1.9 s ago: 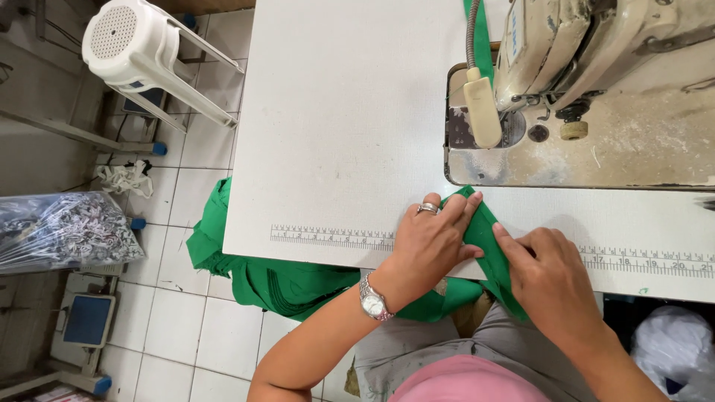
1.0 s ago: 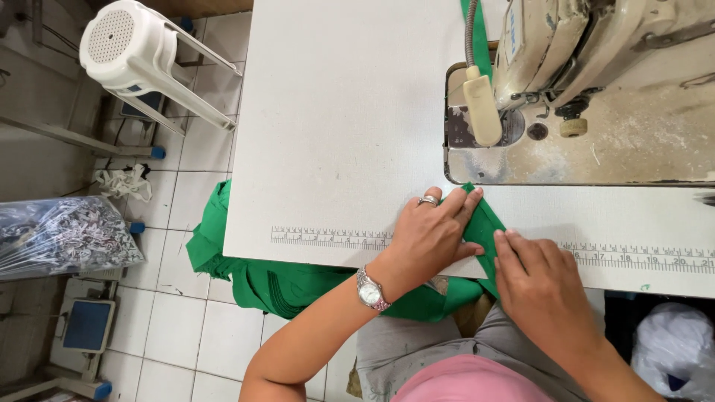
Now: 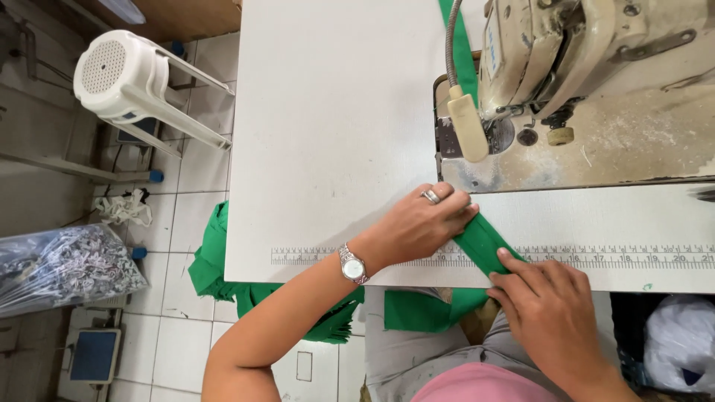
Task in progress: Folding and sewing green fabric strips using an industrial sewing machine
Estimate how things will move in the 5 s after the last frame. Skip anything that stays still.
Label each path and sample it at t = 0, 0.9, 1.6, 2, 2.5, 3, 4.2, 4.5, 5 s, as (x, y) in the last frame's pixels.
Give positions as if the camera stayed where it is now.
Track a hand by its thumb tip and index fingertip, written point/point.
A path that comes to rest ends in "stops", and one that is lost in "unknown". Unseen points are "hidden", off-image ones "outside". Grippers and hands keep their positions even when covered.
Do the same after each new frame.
green fabric strip: (487, 248) (506, 257) (507, 253) (506, 254) (504, 253) (506, 253) (489, 251) (489, 250) (488, 241)
left hand: (464, 222)/(472, 206) (480, 242)/(481, 230) (465, 222)/(469, 234) (464, 226)/(474, 235) (477, 225)/(469, 225) (476, 225)/(476, 210) (500, 199)/(487, 173) (500, 199)/(492, 167) (495, 187)/(479, 164)
right hand: (491, 289)/(494, 280) (532, 274)/(528, 271) (530, 262)/(531, 267) (530, 261)/(537, 275) (528, 262)/(540, 276) (533, 259)/(540, 275) (531, 180)/(492, 167) (526, 179)/(492, 168) (526, 167)/(493, 148)

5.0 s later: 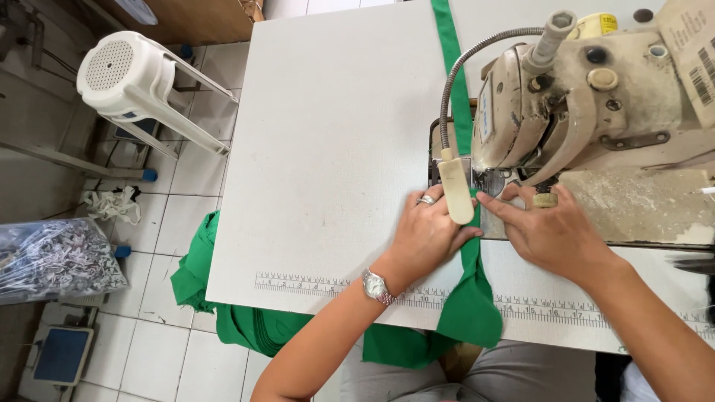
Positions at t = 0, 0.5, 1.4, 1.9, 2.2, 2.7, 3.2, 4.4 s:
green fabric strip: (470, 285) (472, 279) (474, 276) (479, 279) (486, 285) (489, 294) (480, 295) (467, 269)
left hand: (481, 233)/(467, 209) (482, 222)/(473, 194) (482, 215)/(470, 192) (483, 231)/(465, 239) (479, 253)/(466, 250) (485, 242)/(488, 247) (483, 244)/(482, 245) (482, 191)/(464, 176)
right hand: (512, 215)/(481, 194) (515, 209)/(483, 192) (511, 210)/(482, 191) (517, 241)/(488, 225) (513, 251)/(486, 238) (506, 258)/(495, 249) (507, 256)/(486, 246) (502, 228)/(481, 212)

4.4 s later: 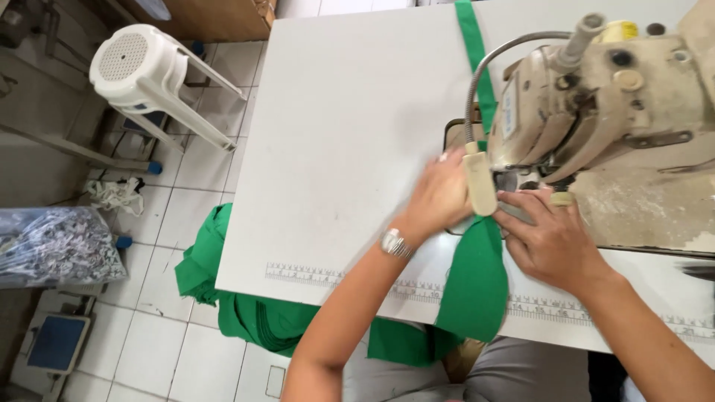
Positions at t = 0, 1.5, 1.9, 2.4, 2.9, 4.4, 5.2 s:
green fabric strip: (476, 268) (478, 291) (468, 297) (475, 291) (473, 285) (484, 266) (485, 247)
left hand: (495, 192)/(477, 177) (460, 324)/(453, 321) (442, 326)/(432, 308) (444, 327)/(460, 312) (449, 326)/(455, 307) (490, 285)/(492, 241) (485, 296)/(492, 276)
right hand: (512, 230)/(492, 213) (502, 343)/(491, 321) (480, 348)/(465, 333) (495, 357)/(475, 345) (494, 337)/(472, 335) (490, 346)/(492, 355) (485, 344)/(491, 355)

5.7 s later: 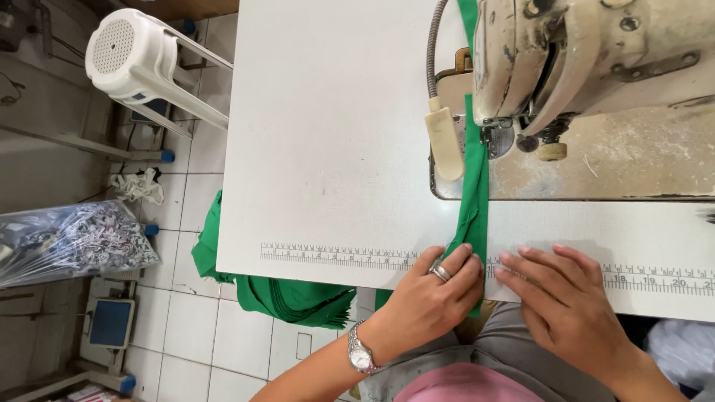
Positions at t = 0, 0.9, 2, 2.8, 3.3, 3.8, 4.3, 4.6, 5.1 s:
green fabric strip: (473, 223) (472, 240) (481, 219) (482, 223) (481, 214) stops
left hand: (475, 282)/(476, 276) (445, 278)/(455, 272) (493, 267)/(492, 268) (478, 261)/(476, 267) (471, 260)/(470, 268) (472, 260)/(472, 263) (481, 256)/(482, 263) (483, 258)/(482, 270) (499, 260)/(490, 266)
right hand: (520, 294)/(494, 277) (502, 289)/(481, 274) (506, 290)/(489, 284) (505, 288)/(484, 270) (498, 277)/(496, 282) (497, 279)/(493, 282) (508, 281)/(494, 280) stops

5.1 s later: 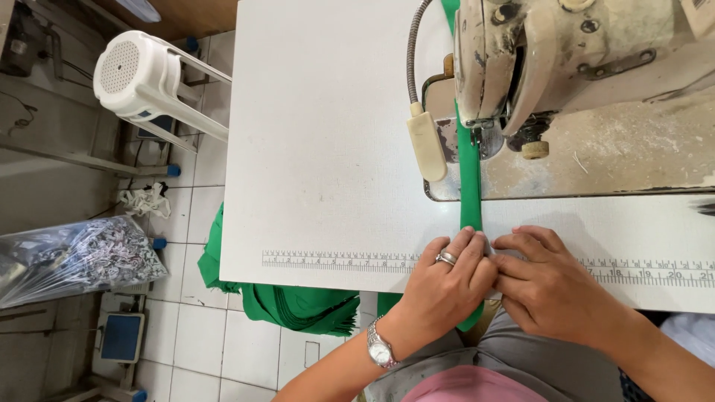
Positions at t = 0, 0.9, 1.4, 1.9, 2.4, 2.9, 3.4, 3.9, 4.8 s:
green fabric strip: (470, 214) (470, 229) (469, 232) (464, 228) (467, 223) (462, 237) (460, 218) (458, 223) (466, 200)
left hand: (489, 260)/(481, 266) (469, 194)/(468, 183) (470, 188)/(480, 179) (464, 170)/(477, 164) (478, 191)/(478, 171) (474, 172)/(481, 166) (472, 174)/(476, 163) (469, 201)/(473, 191) (456, 215)/(446, 218)
right hand: (500, 281)/(494, 282) (502, 283)/(475, 274) (499, 284)/(472, 274) (497, 267)/(468, 257) (498, 263)/(470, 251) (496, 265)/(468, 250) (493, 248)/(464, 234) (496, 244)/(469, 232) (498, 242)/(469, 226)

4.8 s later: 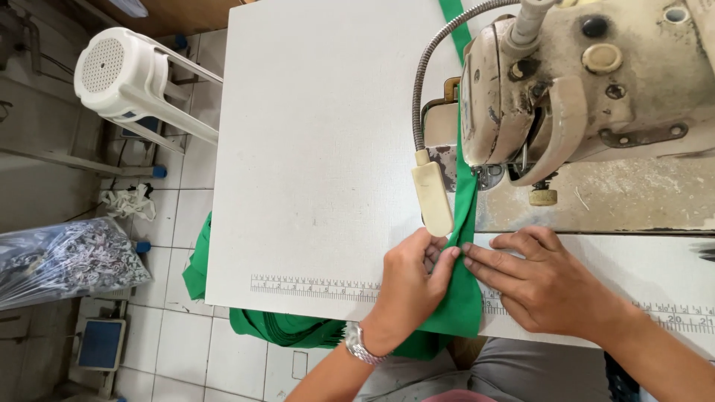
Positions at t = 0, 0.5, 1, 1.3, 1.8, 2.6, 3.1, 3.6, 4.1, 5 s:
green fabric strip: (464, 234) (465, 218) (466, 213) (464, 242) (467, 229) (469, 242) (459, 269) (465, 270) (467, 270) (460, 267)
left hand: (453, 250)/(443, 253) (470, 250)/(471, 256) (467, 257)/(462, 251) (463, 223)/(470, 209) (467, 197)/(468, 199) (461, 282)/(448, 284) (450, 329)/(441, 324) (441, 330)/(431, 339) (449, 334)/(447, 334) (438, 313)/(432, 342)
right hand: (496, 281)/(467, 263) (497, 281)/(481, 271) (493, 278)/(474, 272) (500, 279)/(470, 268) (508, 250)/(473, 240) (512, 260)/(484, 236) (478, 333)/(473, 325) (482, 357)/(471, 344) (486, 345)/(471, 334) (473, 342)/(457, 332)

